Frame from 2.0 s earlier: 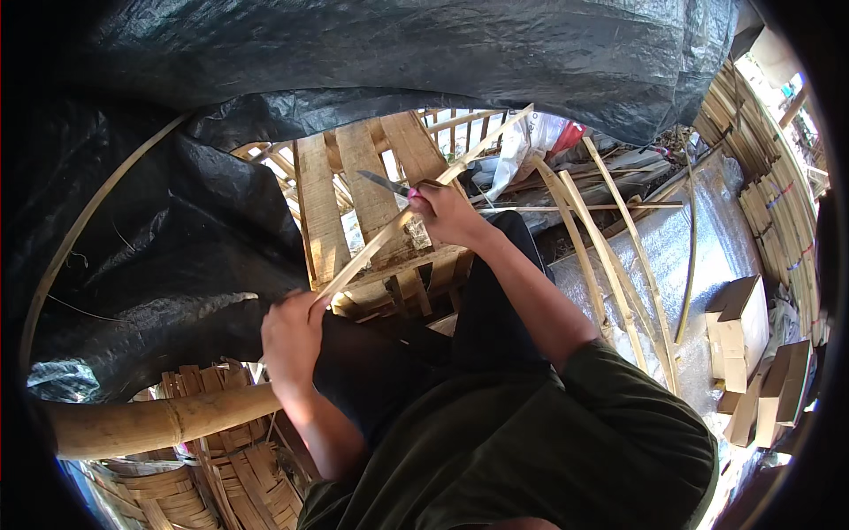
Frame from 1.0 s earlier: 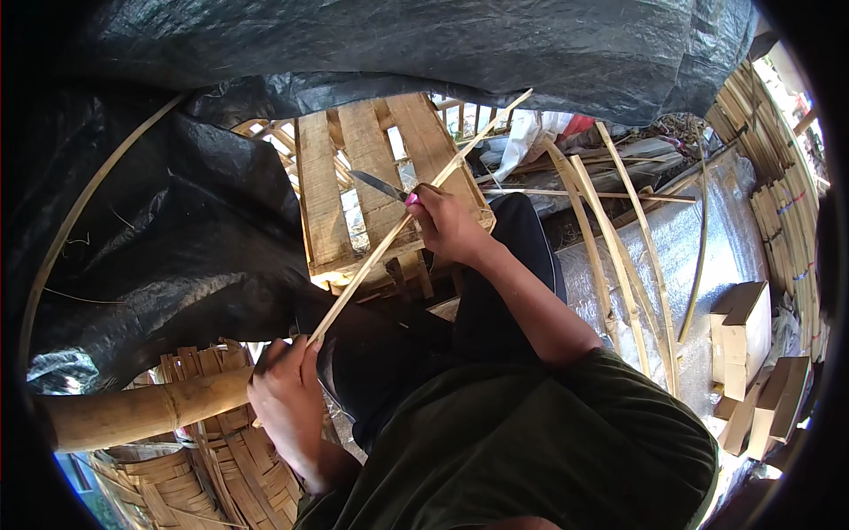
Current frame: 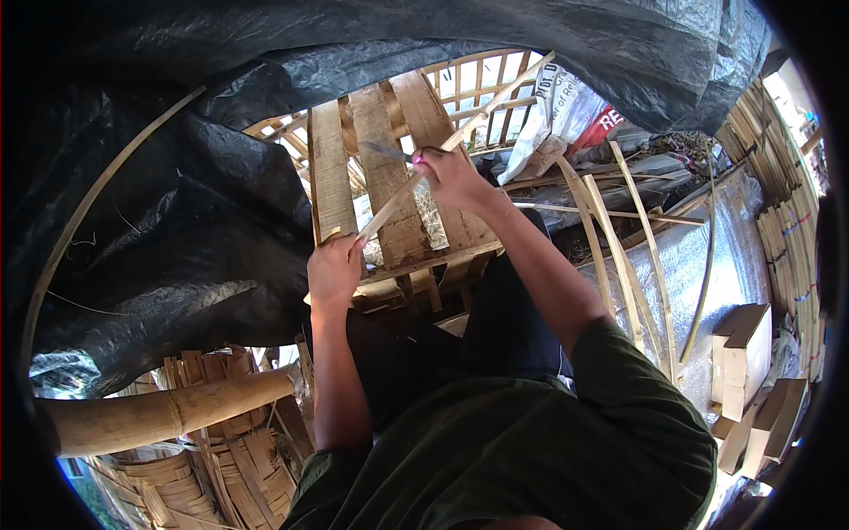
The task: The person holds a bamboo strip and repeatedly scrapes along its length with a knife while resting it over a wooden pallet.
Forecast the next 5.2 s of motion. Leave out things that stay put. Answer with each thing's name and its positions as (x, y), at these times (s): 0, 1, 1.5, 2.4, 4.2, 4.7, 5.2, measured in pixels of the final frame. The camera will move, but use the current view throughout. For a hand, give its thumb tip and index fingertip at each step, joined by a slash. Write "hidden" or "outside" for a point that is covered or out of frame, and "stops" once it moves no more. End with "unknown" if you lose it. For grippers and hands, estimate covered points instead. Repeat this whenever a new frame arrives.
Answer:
long pale bamboo strip: (438, 155) (406, 184) (418, 169) (418, 168) (411, 173) stops
knife with pink handle: (411, 158) (397, 173) (459, 139) (470, 130) (441, 157) (444, 155) (456, 144)
left hand: (363, 239)/(355, 246) (345, 243)/(340, 247) (349, 249)/(346, 248) (361, 234)/(346, 242) stops
right hand: (419, 164)/(420, 162) (401, 173)/(403, 173) (459, 139)/(473, 145) (464, 131)/(480, 139) (438, 152)/(456, 167) (440, 150)/(458, 161) (445, 151)/(459, 165)

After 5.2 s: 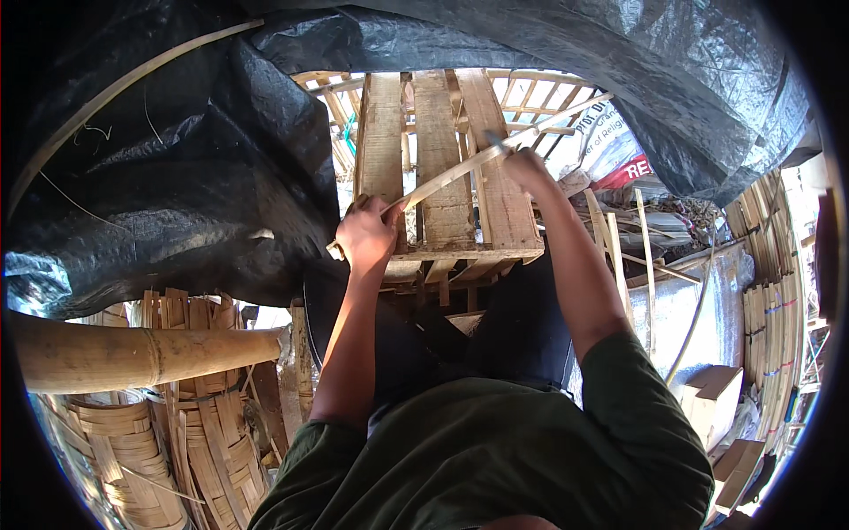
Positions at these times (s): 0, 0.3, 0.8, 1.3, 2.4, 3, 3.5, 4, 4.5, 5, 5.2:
long pale bamboo strip: (471, 163) (472, 164) (470, 164) (465, 166) (470, 165) (479, 160) (464, 167) (472, 179) (487, 203) (482, 196) (483, 196)
knife with pink handle: (508, 151) (487, 160) (454, 173) (471, 164) (539, 145) (506, 144) (464, 153) (522, 157) (542, 179) (552, 189) (548, 186)
left hand: (402, 204)/(383, 212) (401, 205)/(383, 211) (404, 204)/(384, 210) (403, 207)/(385, 212) (398, 210)/(381, 215) (396, 210)/(376, 215) (408, 201)/(397, 199) (422, 203)/(409, 210) (438, 216)/(424, 216) (436, 214)/(419, 210) (438, 213)/(420, 210)
right hand: (497, 154)/(504, 171) (496, 158)/(497, 160) (467, 173)/(470, 185) (463, 170)/(472, 183) (539, 139)/(544, 163) (500, 154)/(511, 140) (463, 163)/(472, 160) (527, 164)/(523, 164) (544, 174)/(550, 192) (554, 191)/(554, 205) (550, 186)/(551, 200)

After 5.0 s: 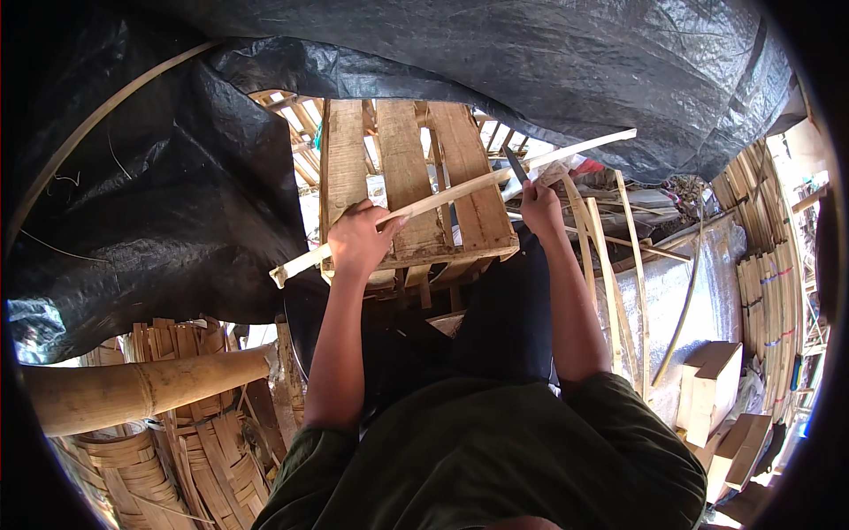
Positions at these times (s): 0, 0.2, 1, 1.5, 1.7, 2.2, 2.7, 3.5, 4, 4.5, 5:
long pale bamboo strip: (448, 196) (449, 195) (450, 196) (451, 194) (454, 191) (456, 194) (452, 195) (446, 198) (443, 199) (441, 200) (473, 189)
knife with pink handle: (524, 180) (520, 177) (526, 174) (556, 218) (560, 241) (504, 189) (515, 176) (480, 188) (459, 193) (499, 178) (536, 167)
left hand: (403, 219)/(386, 217) (405, 218)/(387, 216) (405, 219)/(386, 217) (404, 218)/(383, 215) (403, 219)/(383, 217) (400, 219)/(385, 214) (402, 218)/(389, 216) (402, 218)/(391, 216) (401, 218)/(391, 214) (405, 216)/(393, 214) (441, 202)/(428, 207)
right hand: (527, 182)/(528, 196) (521, 177)/(525, 191) (521, 174)/(520, 189) (561, 208)/(557, 232) (564, 234)/(556, 253) (512, 185)/(515, 200) (506, 178)/(512, 193) (491, 186)/(497, 197) (473, 194)/(481, 207) (501, 181)/(506, 192) (539, 165)/(541, 177)

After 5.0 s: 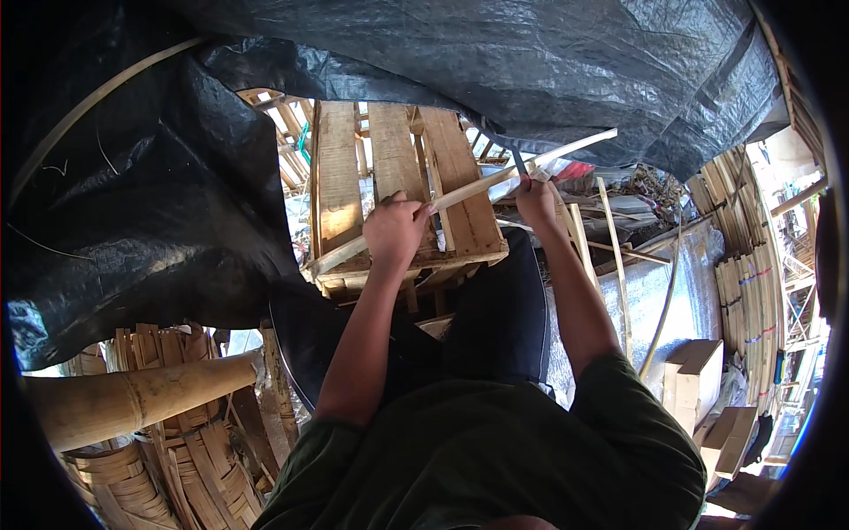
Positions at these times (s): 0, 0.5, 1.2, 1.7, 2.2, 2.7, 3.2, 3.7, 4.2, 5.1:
long pale bamboo strip: (464, 193) (469, 189) (475, 187) (473, 188) (474, 187) (469, 189) (468, 192) (445, 208) (445, 215) (414, 222)
knife with pink handle: (523, 174) (529, 173) (543, 164) (518, 178) (523, 177) (499, 177) (447, 183) (445, 190) (450, 187) (440, 194)
left hand: (432, 206)/(419, 211) (427, 212)/(415, 209) (428, 212)/(415, 207) (427, 210)/(414, 211) (427, 211)/(413, 207) (428, 210)/(418, 211) (424, 216)/(420, 208) (366, 252)/(360, 243) (368, 265)/(354, 257) (282, 339)/(270, 332)
right hand: (525, 171)/(526, 183) (527, 171)/(522, 191) (528, 166)/(519, 183) (536, 170)/(524, 186) (520, 179)/(516, 190) (494, 179)/(494, 184) (452, 192)/(456, 188) (450, 197)/(454, 195) (455, 195)/(460, 198) (447, 200)/(451, 193)

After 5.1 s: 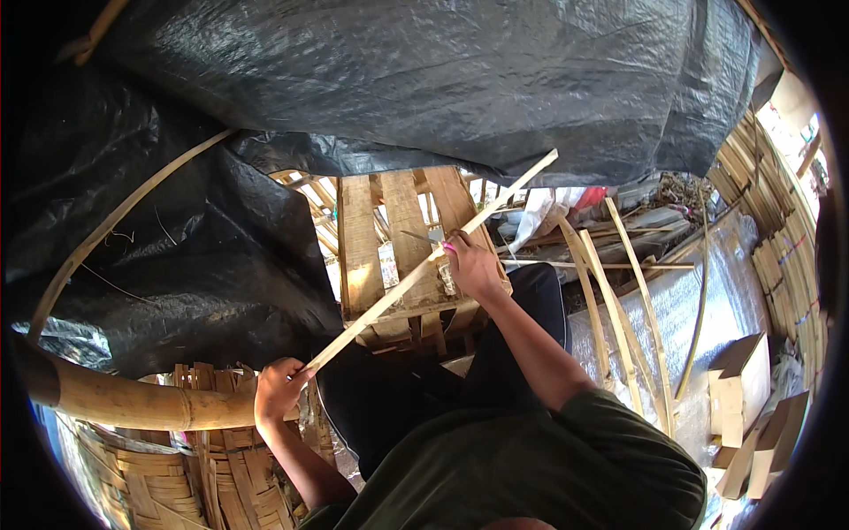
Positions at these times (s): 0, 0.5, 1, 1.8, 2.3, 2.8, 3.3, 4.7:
long pale bamboo strip: (419, 272) (423, 249) (426, 224) (426, 236) (433, 232) (439, 230) (441, 230) (443, 239)
knife with pink handle: (443, 245) (439, 245) (446, 242) (398, 238) (433, 214) (457, 230) (484, 213) (492, 219)
left hand: (315, 373)/(305, 368) (342, 337)/(330, 337) (355, 304)/(344, 307) (359, 301)/(357, 291) (374, 280)/(376, 273) (388, 273)/(382, 275) (386, 271)/(383, 274) (390, 279)/(383, 278)
right hand: (450, 250)/(454, 243) (446, 249)/(449, 241) (452, 245)/(457, 239) (409, 244)/(411, 241) (442, 222)/(440, 222) (466, 225)/(474, 231) (483, 216)/(492, 227) (488, 215)/(503, 233)

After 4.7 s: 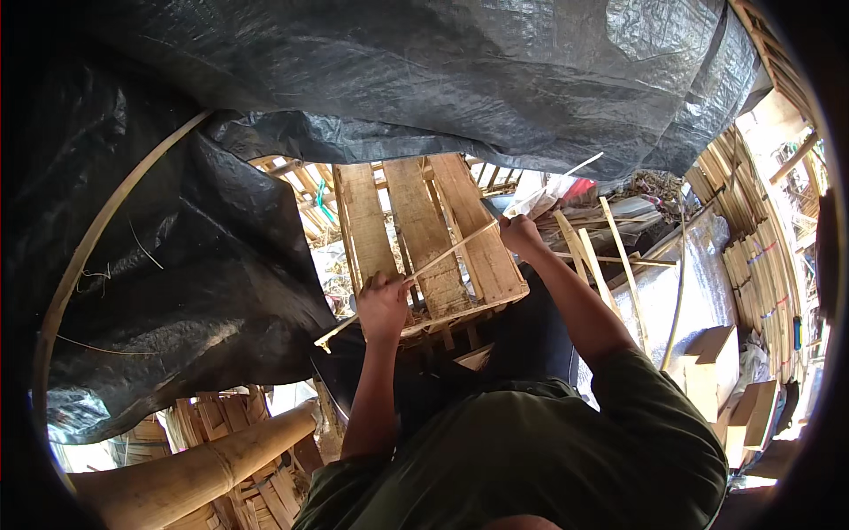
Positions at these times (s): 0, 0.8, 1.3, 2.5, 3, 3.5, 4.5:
long pale bamboo strip: (463, 242) (468, 240) (467, 238) (455, 244) (448, 248) (447, 251) (453, 246)
knife with pink handle: (501, 219) (508, 210) (502, 219) (467, 277) stops
right hand: (499, 215)/(510, 232) (510, 206)/(514, 216) (503, 215)/(507, 230) (461, 339)/(461, 330) (445, 380)/(453, 361) (446, 379)/(455, 362) (472, 286)/(472, 277)

